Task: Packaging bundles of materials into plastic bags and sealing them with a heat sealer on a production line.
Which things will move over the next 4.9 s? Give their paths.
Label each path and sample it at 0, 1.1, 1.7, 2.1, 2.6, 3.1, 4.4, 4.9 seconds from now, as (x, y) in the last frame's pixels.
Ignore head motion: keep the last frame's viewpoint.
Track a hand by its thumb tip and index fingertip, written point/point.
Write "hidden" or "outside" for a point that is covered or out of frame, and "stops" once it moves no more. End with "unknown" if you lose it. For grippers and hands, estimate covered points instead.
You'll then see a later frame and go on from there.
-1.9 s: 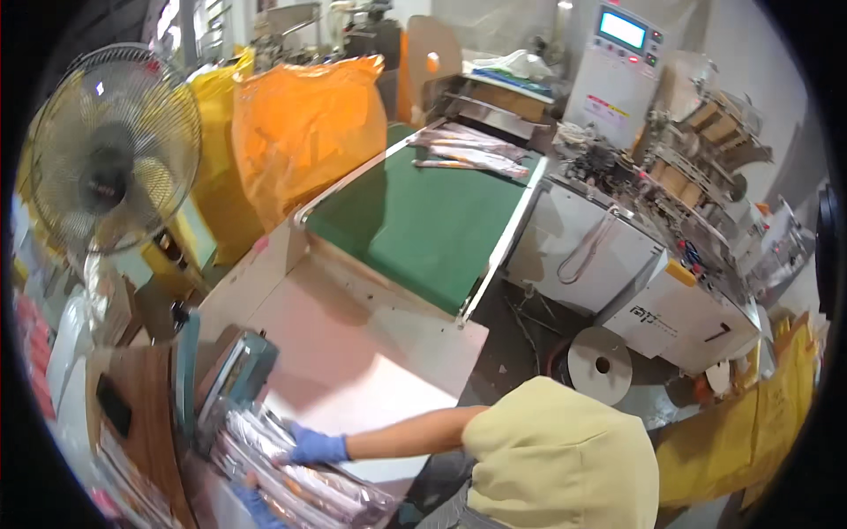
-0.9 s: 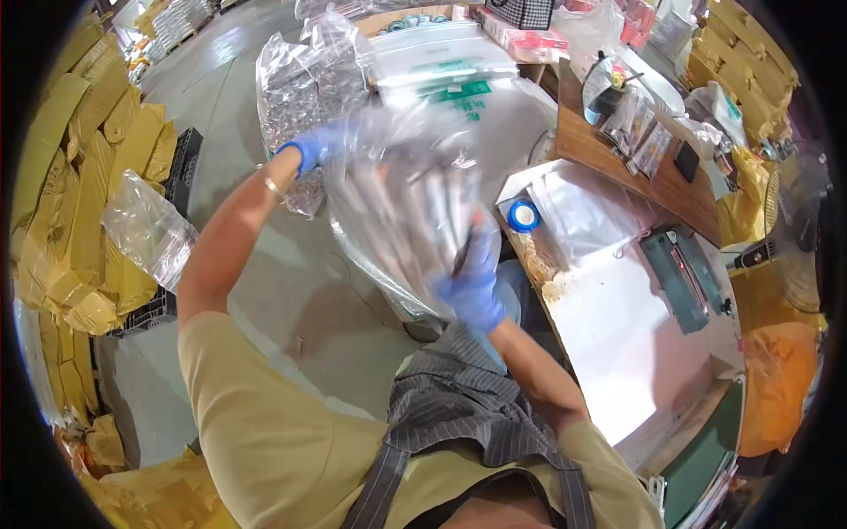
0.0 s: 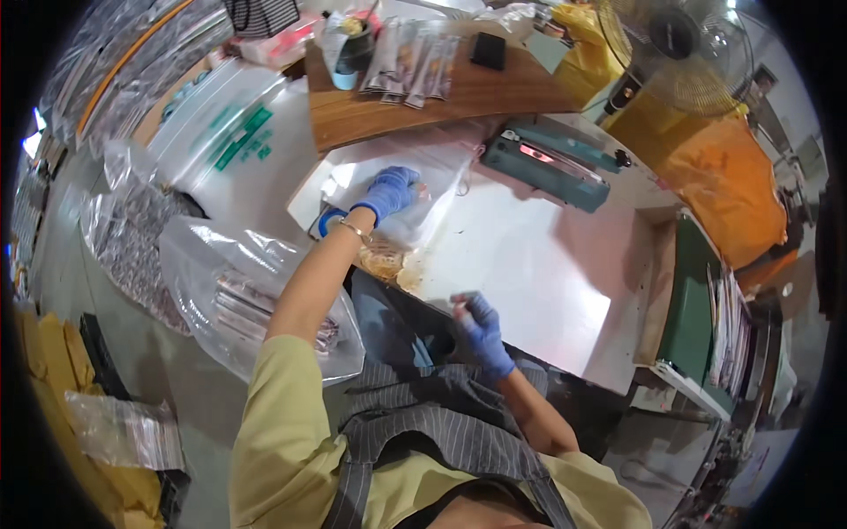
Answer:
bundle of long printed packets: (727, 331) (727, 331) (727, 331) (727, 331) (727, 331) (681, 315) (605, 278) (652, 256)
small clear plastic bag: (423, 192) (457, 192) (487, 198) (540, 246) stops
left hand: (423, 190)/(412, 189) (429, 191)/(422, 194) (433, 235)/(453, 208) (529, 284)/(539, 278) (601, 264)/(601, 241) (613, 293)/(616, 272) (640, 259)/(606, 221) (623, 304)/(646, 223)
right hand: (455, 307)/(451, 300) (473, 224)/(472, 226) (481, 206)/(518, 183) (550, 339)/(560, 329) (586, 370)/(604, 359) (745, 344)/(751, 357) (643, 254)/(643, 263) (652, 311)/(673, 255)

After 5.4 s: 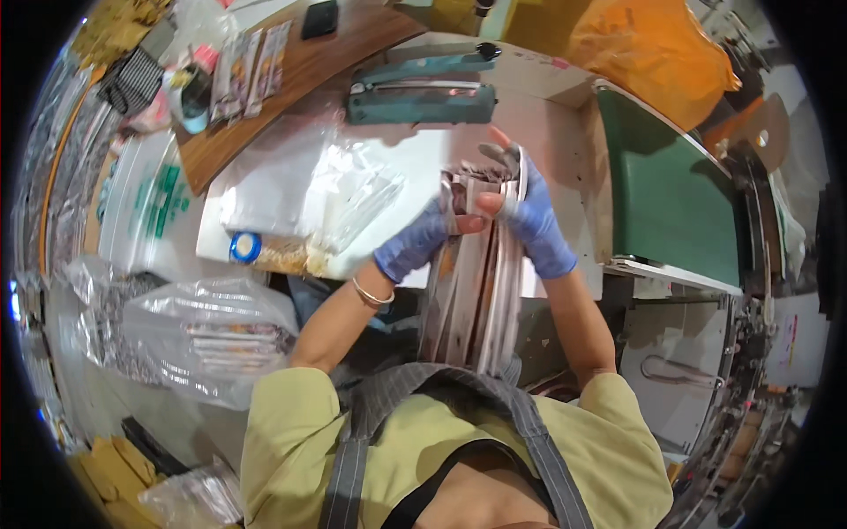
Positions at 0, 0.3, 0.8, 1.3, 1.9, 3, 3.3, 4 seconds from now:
bundle of long printed packets: (474, 264) (453, 309) (394, 308) (452, 282) (434, 244) (460, 206) (480, 220) (469, 183)
small clear plastic bag: (355, 198) (355, 198) (329, 209) (473, 224) (441, 219) (461, 218) (481, 233) (471, 166)
left hand: (484, 223)/(496, 195) (388, 237)/(375, 225) (340, 273)/(324, 243) (431, 242)/(451, 257) (427, 229)/(415, 225) (432, 100)/(438, 105) (448, 101)/(460, 113) (471, 202)/(476, 153)
right hand: (486, 192)/(495, 139) (436, 234)/(430, 234) (356, 233)/(348, 223) (482, 246)/(494, 229) (458, 217)/(470, 216) (578, 151)/(580, 134) (530, 213)/(548, 179) (509, 100)/(514, 95)

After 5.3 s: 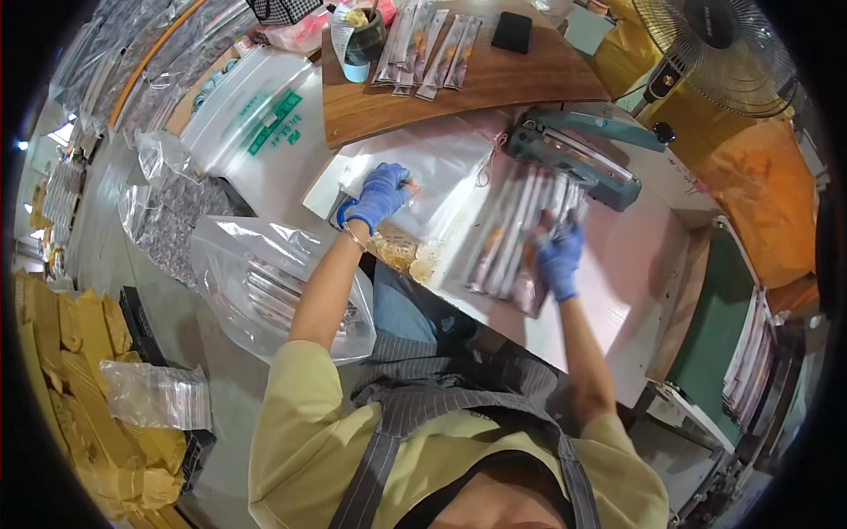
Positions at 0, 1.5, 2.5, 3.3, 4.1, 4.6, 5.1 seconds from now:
bundle of long printed packets: (523, 235) (559, 272) stops
small clear plastic bag: (523, 231) (559, 272) stops
bundle of long printed packets: (749, 357) (749, 357) (749, 357) (696, 313) (656, 307) (593, 269) (613, 235)
small clear plastic bag: (430, 179) (484, 204) stops
left hand: (415, 188)/(410, 181) (501, 283)/(525, 271) (645, 272)/(651, 249) (649, 281)/(649, 254) (676, 289)/(668, 264) (669, 268)/(649, 238) (664, 337)/(674, 232)
right hand: (540, 226)/(555, 206) (563, 336)/(574, 319) (608, 369)/(623, 363) (749, 354)/(765, 351) (758, 354)/(757, 356) (689, 278)/(694, 287) (692, 343)/(719, 278)

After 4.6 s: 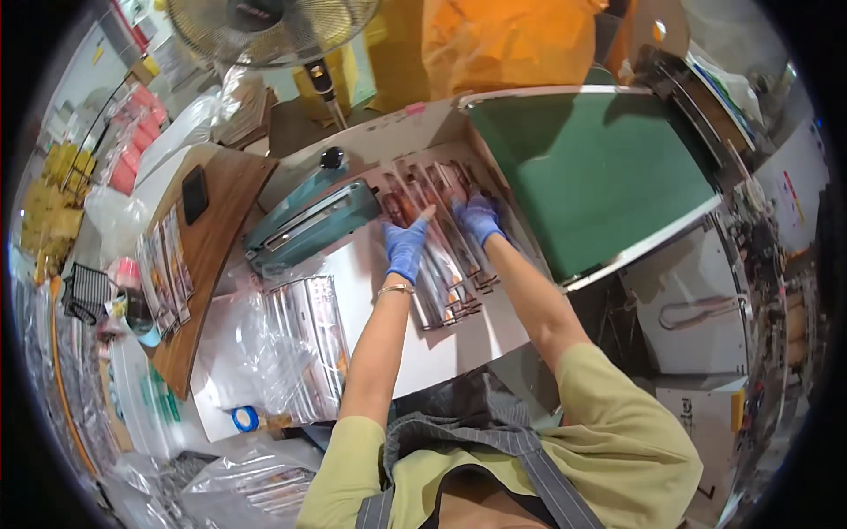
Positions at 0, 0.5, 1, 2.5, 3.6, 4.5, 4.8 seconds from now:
bundle of long printed packets: (307, 344) (307, 344) (307, 344) (307, 344) (307, 344) (307, 344) (322, 336)
small clear plastic bag: (307, 344) (307, 344) (307, 344) (307, 344) (307, 344) (307, 344) (322, 336)
bundle of long printed packets: (437, 245) (388, 229) (411, 287) (471, 366) (431, 295) (350, 308) (262, 370)
small clear plastic bag: (271, 350) (271, 350) (271, 350) (454, 366) (423, 287) (348, 302) (257, 359)
left hand: (425, 213)/(393, 213) (397, 309)/(336, 234) (411, 362)/(345, 256) (453, 436)/(442, 412) (409, 265)/(396, 249) (307, 289)/(312, 285) (225, 357)/(243, 338)
right hand: (453, 193)/(476, 186) (398, 302)/(396, 212) (388, 355)/(379, 256) (438, 384)/(426, 367) (340, 152)/(347, 150) (354, 218)/(363, 200) (347, 359)/(364, 309)

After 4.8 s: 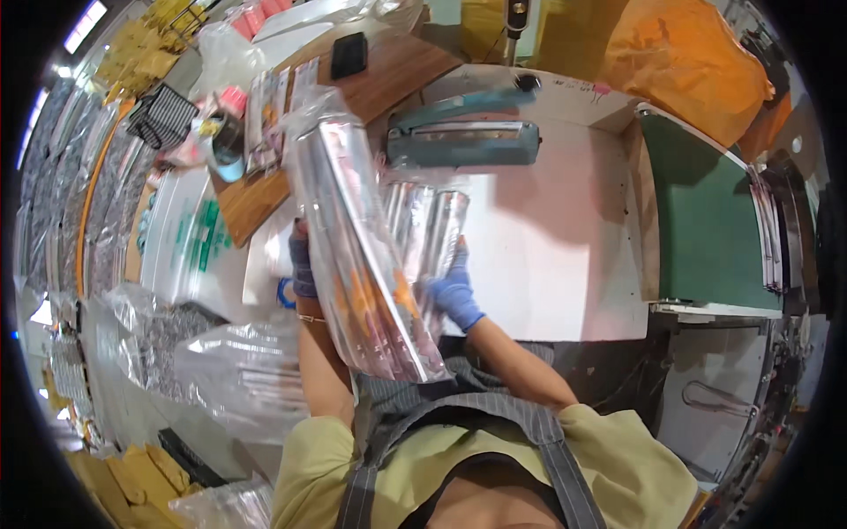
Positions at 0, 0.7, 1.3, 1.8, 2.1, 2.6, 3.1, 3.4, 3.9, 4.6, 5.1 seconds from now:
large translucent plastic sack: (241, 377) (287, 409) (273, 416) (254, 381) (227, 384) (202, 407) (208, 403) stops
bundle of long printed packets: (426, 245) (165, 464) (256, 432) hidden hidden hidden hidden hidden hidden hidden hidden
small clear plastic bag: (426, 245) (165, 464) (256, 432) hidden hidden hidden hidden hidden hidden hidden hidden
bundle of long printed packets: (357, 251) (264, 430) hidden hidden hidden hidden hidden hidden hidden hidden hidden
small clear plastic bag: (353, 238) (264, 430) hidden hidden hidden hidden hidden hidden hidden hidden hidden
bundle of long printed packets: (769, 231) (769, 231) (769, 231) (769, 231) (769, 231) (769, 231) (769, 231) (769, 231) (769, 231) (769, 231) (748, 223)
small clear plastic bag: hidden hidden hidden hidden hidden hidden (338, 223) (329, 231) (352, 233) (391, 248) (391, 248)
left hand: (314, 223)/(344, 211) (211, 343)/(203, 328) (235, 422)/(214, 385) (164, 359)/(166, 361) (131, 382)/(131, 384) (251, 344)/(251, 333) (341, 242)/(331, 223) (362, 239)/(360, 231) (354, 247)/(343, 216) (524, 243)/(516, 210) (598, 216)/(590, 190)
right hand: (428, 279)/(465, 239) (283, 391)/(266, 358) (292, 399)/(279, 377) (264, 383)/(257, 372) (206, 414)/(215, 405) (318, 332)/(318, 318) (475, 307)/(474, 305) (375, 262)/(380, 261) (407, 292)/(412, 274) (572, 325)/(583, 315) (766, 235)/(775, 235)

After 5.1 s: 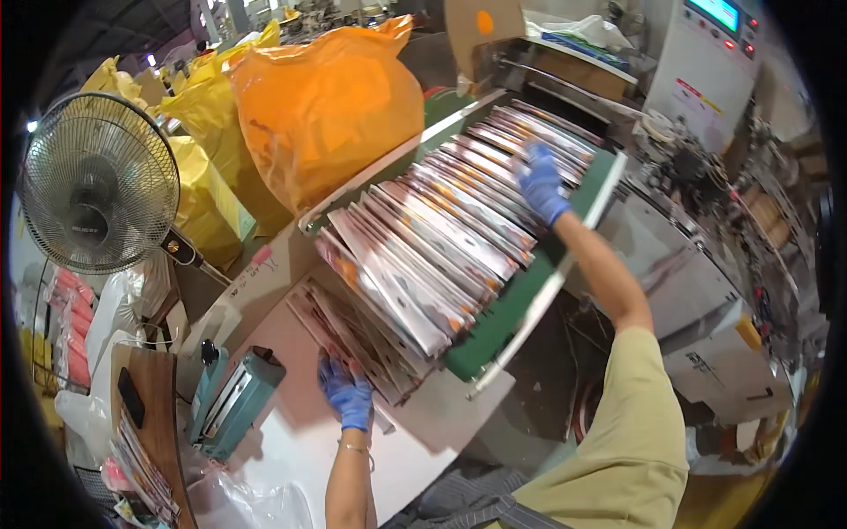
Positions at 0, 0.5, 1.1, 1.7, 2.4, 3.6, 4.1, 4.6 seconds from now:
bundle of long printed packets: (443, 238) (446, 239) (353, 367) (278, 456) outside outside hidden (315, 509)
small clear plastic bag: (265, 505) (265, 505) (265, 505) (265, 505) (265, 505) (414, 513) (299, 520) (341, 442)
left hand: (356, 362)/(332, 349) (363, 364)/(347, 353) (320, 329)/(303, 345) (327, 444)/(286, 408) (354, 495)/(287, 474) outside outside (315, 442)/(301, 429)
right hand: (516, 158)/(526, 142) (542, 134)/(551, 128) (341, 311)/(361, 285) (316, 434)/(303, 384) (315, 526)/(269, 466) (478, 501)/(468, 504) outside (231, 347)/(231, 335)

